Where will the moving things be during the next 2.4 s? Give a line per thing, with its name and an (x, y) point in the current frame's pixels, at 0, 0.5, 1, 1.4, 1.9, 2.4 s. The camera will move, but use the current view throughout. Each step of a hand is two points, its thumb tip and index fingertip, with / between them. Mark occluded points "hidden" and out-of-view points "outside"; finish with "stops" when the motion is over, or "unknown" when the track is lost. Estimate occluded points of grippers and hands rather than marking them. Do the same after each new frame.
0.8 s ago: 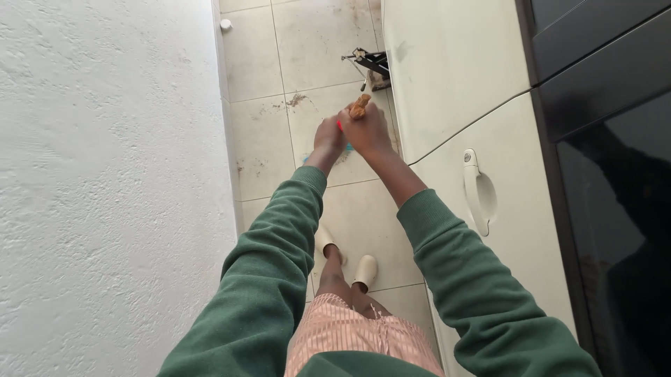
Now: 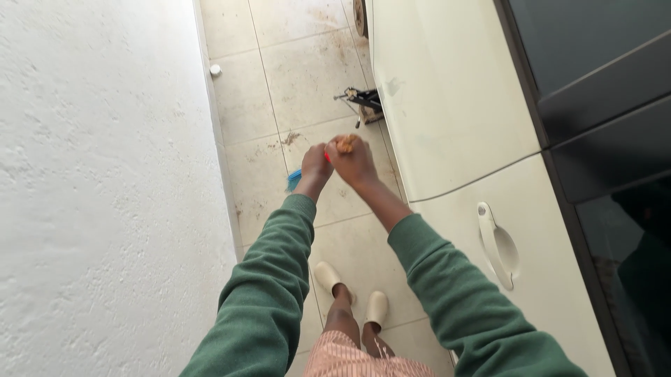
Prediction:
broom with blue head and wooden handle: (323, 159) (302, 147) (259, 134) (233, 199) (221, 204) (221, 173)
left hand: (331, 152)/(330, 153) (313, 146)/(314, 146) (264, 133)/(262, 136) (240, 184)/(234, 172) (229, 190)/(221, 183) (228, 166)/(234, 169)
right hand: (330, 143)/(330, 145) (306, 141)/(306, 141) (239, 127)/(245, 129) (193, 172)/(214, 168) (183, 191)/(199, 182) (199, 180)/(204, 173)

